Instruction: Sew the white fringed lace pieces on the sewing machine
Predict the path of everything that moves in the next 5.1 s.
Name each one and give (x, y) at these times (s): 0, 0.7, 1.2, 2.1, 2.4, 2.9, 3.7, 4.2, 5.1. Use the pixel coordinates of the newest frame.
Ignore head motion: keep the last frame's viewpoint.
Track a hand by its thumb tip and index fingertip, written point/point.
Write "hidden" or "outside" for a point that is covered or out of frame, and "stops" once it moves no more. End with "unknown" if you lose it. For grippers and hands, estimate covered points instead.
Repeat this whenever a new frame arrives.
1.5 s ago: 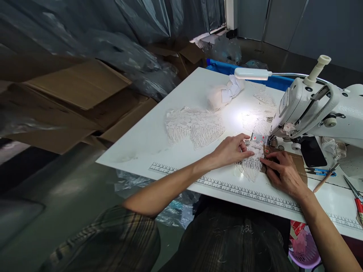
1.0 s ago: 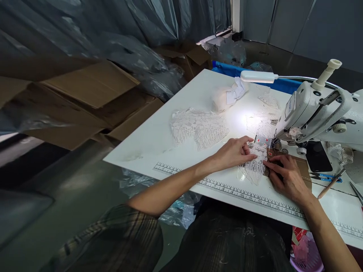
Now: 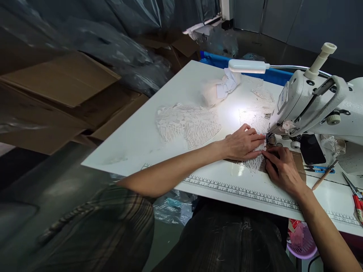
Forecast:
white fringed lace piece: (256, 157) (257, 156) (258, 158) (260, 153) (258, 143) (260, 137) stops
left hand: (261, 153)/(263, 144) (261, 153)/(264, 144) (261, 155)/(261, 153) (262, 151)/(265, 143) (261, 134)/(265, 131) (258, 157)/(259, 153) (261, 148)/(259, 149) (260, 154)/(258, 155) (260, 152)/(259, 155)
right hand: (267, 160)/(260, 151) (267, 160)/(260, 151) (268, 160)/(260, 150) (267, 154)/(265, 144) (276, 155)/(274, 141) (282, 159)/(275, 151) (267, 161)/(259, 154) (274, 155)/(265, 148) (268, 162)/(259, 157)

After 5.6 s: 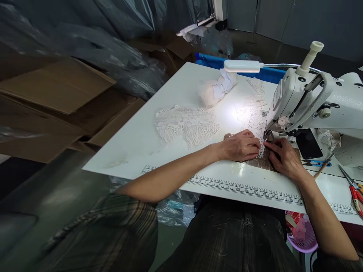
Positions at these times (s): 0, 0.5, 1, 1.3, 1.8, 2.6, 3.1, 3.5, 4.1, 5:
white fringed lace piece: (257, 134) (257, 135) (257, 129) (255, 127) (254, 125) (252, 121) (251, 117) (250, 114) stops
left hand: (259, 152)/(254, 155) (258, 153)/(256, 155) (258, 158)/(255, 155) (258, 157)/(257, 151) (258, 156)/(258, 148) (258, 157)/(262, 142) (258, 157)/(262, 140) (258, 155)/(267, 125) (259, 154)/(266, 121) (252, 127)/(248, 115)
right hand: (270, 152)/(262, 143) (270, 153)/(261, 147) (270, 153)/(261, 146) (269, 150)/(261, 142) (269, 150)/(262, 141) (272, 150)/(265, 141) (279, 139)/(274, 144) (275, 145)/(273, 142) (275, 146)/(271, 141) (274, 148)/(270, 144)

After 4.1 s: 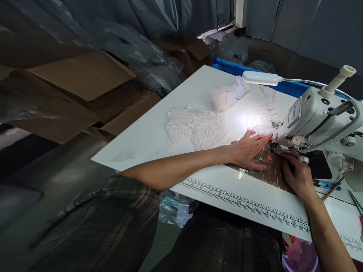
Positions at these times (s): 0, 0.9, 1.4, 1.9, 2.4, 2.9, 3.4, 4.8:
white fringed lace piece: hidden hidden (190, 128) (260, 182) (266, 164) (268, 164) (273, 168) (256, 160)
left hand: (265, 166)/(277, 133) (260, 137)/(258, 124) (210, 127)/(208, 132) (266, 172)/(268, 164) (256, 156)/(263, 144) (258, 155)/(252, 154) (254, 161)/(257, 152) (256, 161)/(252, 138)
right hand: (283, 160)/(278, 154) (281, 162)/(277, 157) (280, 164)/(277, 157) (269, 174)/(264, 166) (284, 160)/(282, 164) (282, 163)/(282, 161) (287, 166)/(289, 169) (273, 163)/(268, 151)

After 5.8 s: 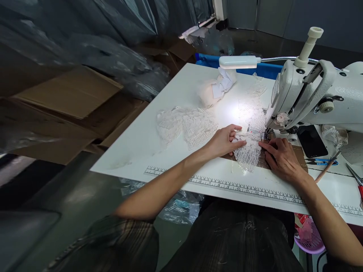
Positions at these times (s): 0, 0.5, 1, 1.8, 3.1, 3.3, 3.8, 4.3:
white fringed lace piece: (248, 147) (249, 147) (249, 146) (252, 155) (256, 151) (257, 151) (257, 154) (259, 150)
left hand: (246, 142)/(243, 130) (245, 144)/(244, 131) (247, 144)/(243, 130) (258, 148)/(257, 146) (260, 148)/(263, 139) (261, 148)/(264, 138) (262, 149)/(259, 148) (261, 149)/(262, 142)
right hand: (266, 152)/(258, 144) (268, 152)/(259, 143) (268, 157)/(256, 151) (268, 158)/(256, 151) (268, 154)/(258, 149) (268, 154)/(259, 148) (269, 154)/(260, 148) (268, 152)/(261, 143)

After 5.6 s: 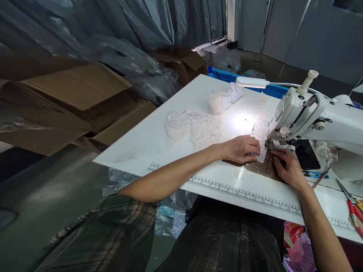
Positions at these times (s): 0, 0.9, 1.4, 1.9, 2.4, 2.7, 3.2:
white fringed lace piece: (260, 141) (260, 143) (260, 141) (260, 141) (259, 135) stops
left hand: (258, 159)/(258, 157) (261, 150)/(259, 153) (260, 156)/(257, 159) (260, 159)/(254, 161) (259, 163)/(257, 159) stops
right hand: (274, 157)/(268, 151) (269, 159)/(263, 154) (272, 159)/(264, 157) (272, 161)/(262, 158) (269, 159)/(261, 152) stops

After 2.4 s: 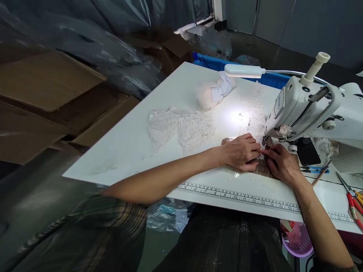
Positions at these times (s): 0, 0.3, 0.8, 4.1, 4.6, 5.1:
white fringed lace piece: (256, 132) (256, 131) (255, 129) (256, 129) (259, 125) (257, 122)
left hand: (257, 162)/(255, 158) (256, 162)/(255, 155) (257, 161)/(255, 151) (257, 138)/(246, 140) (259, 131)/(261, 128) (259, 145)/(262, 141)

